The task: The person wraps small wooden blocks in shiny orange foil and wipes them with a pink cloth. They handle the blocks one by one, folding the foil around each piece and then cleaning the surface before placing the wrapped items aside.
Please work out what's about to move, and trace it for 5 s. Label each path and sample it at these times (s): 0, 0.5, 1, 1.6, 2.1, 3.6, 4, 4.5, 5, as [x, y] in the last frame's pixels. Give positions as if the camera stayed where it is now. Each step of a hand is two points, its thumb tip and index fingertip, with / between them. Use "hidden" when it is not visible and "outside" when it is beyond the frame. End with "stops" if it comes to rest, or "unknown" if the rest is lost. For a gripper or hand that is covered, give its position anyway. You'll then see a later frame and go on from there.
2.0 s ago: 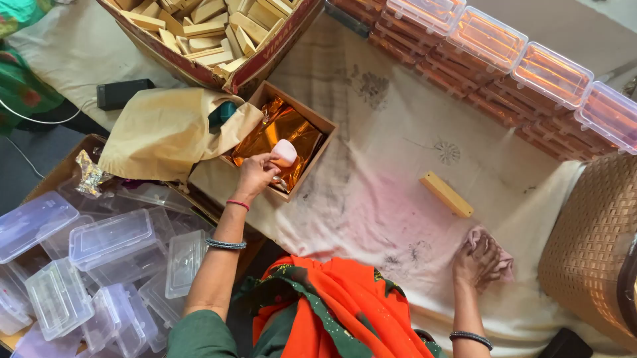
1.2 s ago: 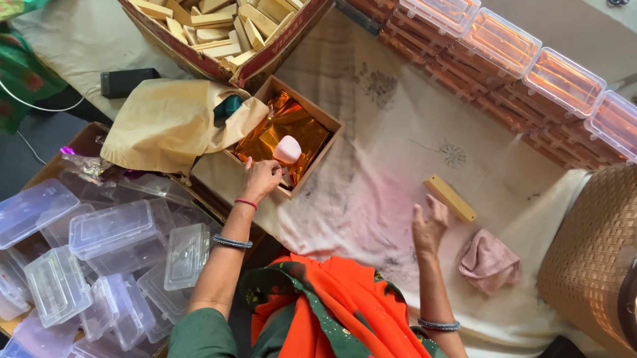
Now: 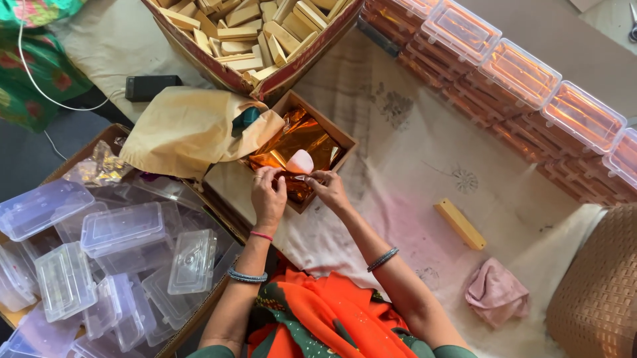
pale pink stone weight: [300, 162] [300, 162] [300, 162] [300, 158] [279, 166] [312, 181] stops
orange and silver foil sheet: [296, 151] [294, 153] [298, 160] [311, 166] [310, 155] [445, 246] [449, 271] [441, 260] [420, 252]
left hand: [282, 178]/[280, 169] [293, 181]/[291, 173] [283, 158]/[283, 149] [308, 168]/[298, 150] [293, 167]/[274, 150] [433, 255]/[446, 215] [448, 269]/[446, 270] [421, 233]/[418, 243] [407, 214]/[402, 217]
right hand: [307, 179]/[311, 177] [308, 176]/[309, 178] [311, 175]/[309, 179] [310, 187]/[310, 181] [334, 158]/[334, 163] [479, 258]/[475, 253] [505, 272]/[501, 272] [490, 280]/[463, 263] [433, 278]/[432, 278]

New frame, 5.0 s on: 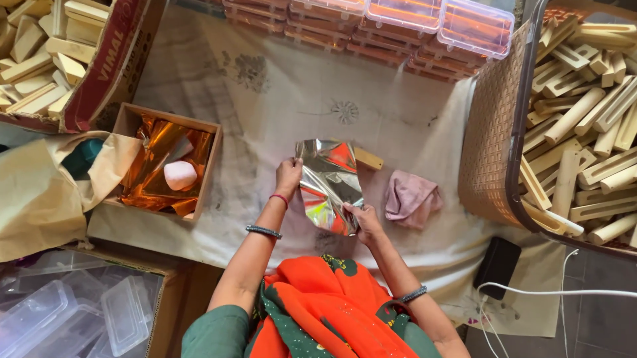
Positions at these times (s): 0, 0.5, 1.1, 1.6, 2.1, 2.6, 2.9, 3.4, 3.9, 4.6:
orange and silver foil sheet: [329, 186] [333, 181] [316, 179] [322, 183] [327, 186] [325, 189] [325, 191] [331, 182] [341, 174] [333, 180]
wooden block with two small holes: [362, 156] [362, 156] [362, 156] [362, 156] [362, 156] [362, 156] [362, 156] [367, 147] [355, 145] [345, 149]
left hand: [300, 158]/[299, 163] [319, 166]/[322, 158] [306, 186]/[309, 185] [291, 181]/[285, 168] [322, 201]/[322, 172] [322, 193]/[325, 174] [327, 202]/[327, 175] [347, 199]/[339, 168] [365, 181]/[359, 155] [350, 197]/[348, 172]
right hand: [347, 205]/[346, 205] [339, 203]/[338, 202] [338, 199]/[336, 203] [341, 205]/[343, 206] [341, 212]/[340, 209] [332, 220]/[331, 213] [366, 177]/[370, 166] [373, 161]/[376, 143] [365, 160]/[368, 139] [356, 161]/[354, 143]

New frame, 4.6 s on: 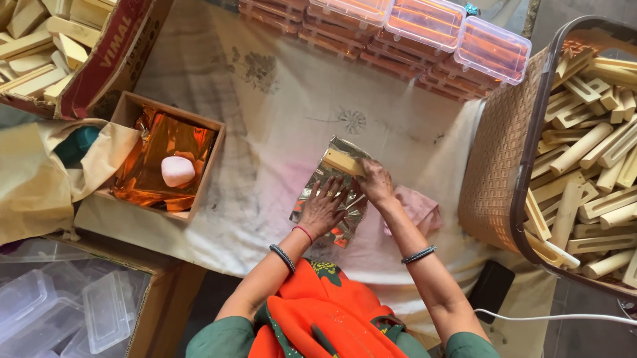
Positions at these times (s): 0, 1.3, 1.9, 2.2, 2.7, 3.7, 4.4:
wooden block with two small holes: [346, 163] [351, 169] [347, 167] [344, 166] [348, 171] stops
left hand: [347, 213]/[347, 187] [347, 213]/[348, 188] [346, 209]/[346, 188] [328, 167]/[327, 159] [335, 169]/[343, 160] [334, 169]/[340, 158] [329, 179]/[337, 161]
right hand: [356, 176]/[357, 158] [358, 156]/[365, 145] [354, 180]/[356, 164] [357, 179]/[358, 165] [357, 178]/[358, 172] [369, 163]/[371, 161] [357, 175]/[361, 164]

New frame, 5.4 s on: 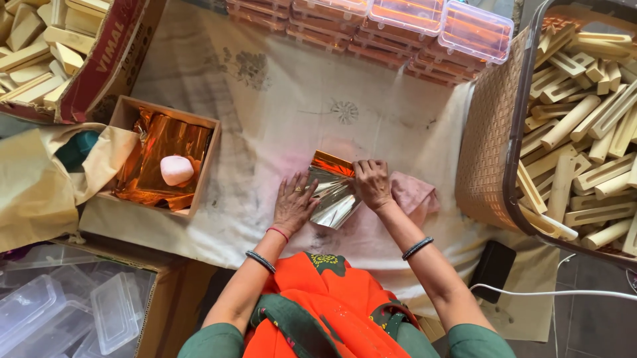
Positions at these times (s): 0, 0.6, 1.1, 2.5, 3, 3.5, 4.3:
orange and silver foil sheet: [330, 189] [334, 194] [334, 191] [335, 197] stops
wooden block with two small holes: [335, 165] [344, 168] [345, 168] [341, 177] [342, 180] [338, 181] [341, 187]
left hand: [318, 202]/[316, 179] [332, 168]/[334, 157] [331, 170]/[334, 157] [328, 179]/[332, 161] [322, 174]/[329, 168] [322, 188]/[326, 177] [321, 186]/[326, 175]
right hand: [347, 179]/[354, 167] [350, 179]/[355, 166] [354, 181]/[358, 167] [355, 182]/[356, 176] [351, 182]/[353, 173] [348, 193]/[349, 178] [351, 192]/[352, 183]

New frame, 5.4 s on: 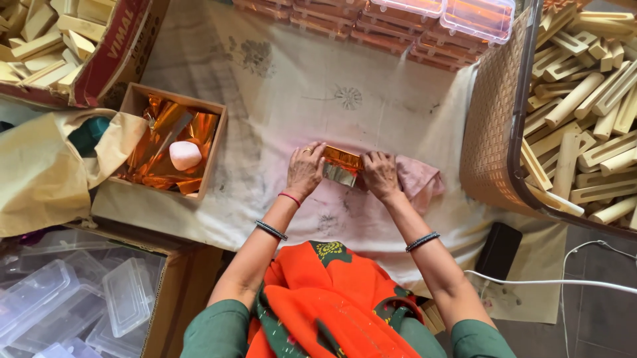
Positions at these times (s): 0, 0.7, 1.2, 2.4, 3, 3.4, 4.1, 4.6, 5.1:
pink cloth: [420, 181] [420, 181] [420, 181] [420, 181] [420, 181] [420, 181] [403, 186] [430, 216] [432, 217]
orange and silver foil sheet: [341, 164] [347, 161] [342, 164] [343, 175] [367, 133] [420, 114] [423, 124] stops
wooden block with two small holes: [342, 159] [347, 161] [342, 164] [343, 175] [367, 133] [420, 114] [423, 124] stops
left hand: [323, 159]/[324, 144] [331, 162]/[337, 150] [328, 169]/[333, 166] [327, 178]/[330, 174] [330, 225]/[328, 214] [330, 224]/[328, 212] [337, 216]/[330, 208] [336, 185]/[337, 197] [335, 180]/[336, 193]
right hand: [365, 165]/[363, 157] [355, 170]/[359, 156] [355, 178]/[358, 164] [355, 187]/[353, 170] [376, 154]/[382, 139] [417, 135]/[428, 127] [395, 182]/[423, 167] [425, 205]/[437, 197] [566, 149]/[571, 146]

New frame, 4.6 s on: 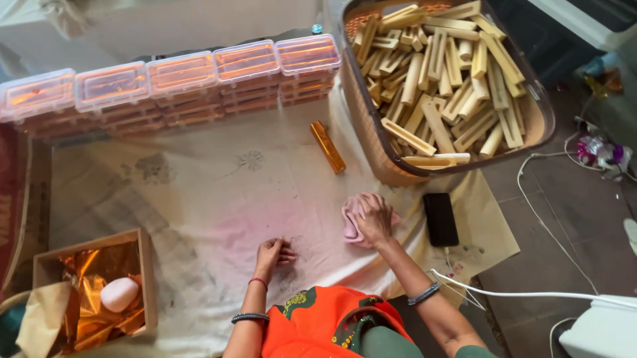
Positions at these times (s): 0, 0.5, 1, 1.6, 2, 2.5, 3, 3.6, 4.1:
pink cloth: [360, 219] [366, 218] [366, 218] [366, 218] [366, 218] [366, 218] [350, 222] [276, 248] [280, 243]
slotted wooden block: hidden hidden [422, 113] [436, 96] [304, 227] [274, 237] [279, 236] [278, 221] [279, 223]
slotted wooden block: hidden hidden [429, 101] [441, 89] [301, 209] [297, 193] [298, 200] stops
left hand: [281, 236]/[289, 245] [278, 233]/[285, 243] [277, 234]/[283, 246] [280, 231]/[288, 241] [275, 227]/[283, 221] [259, 237]/[275, 230] [268, 236]/[275, 229] [268, 228]/[282, 231] [270, 227]/[285, 241]
right hand: [356, 211]/[361, 199] [420, 112]/[424, 108] [428, 119]/[439, 113] [432, 109]/[438, 102] [299, 224]/[305, 214] [314, 197]/[324, 180] [353, 228]/[347, 218] [284, 260]/[277, 254] [286, 255]/[279, 242]

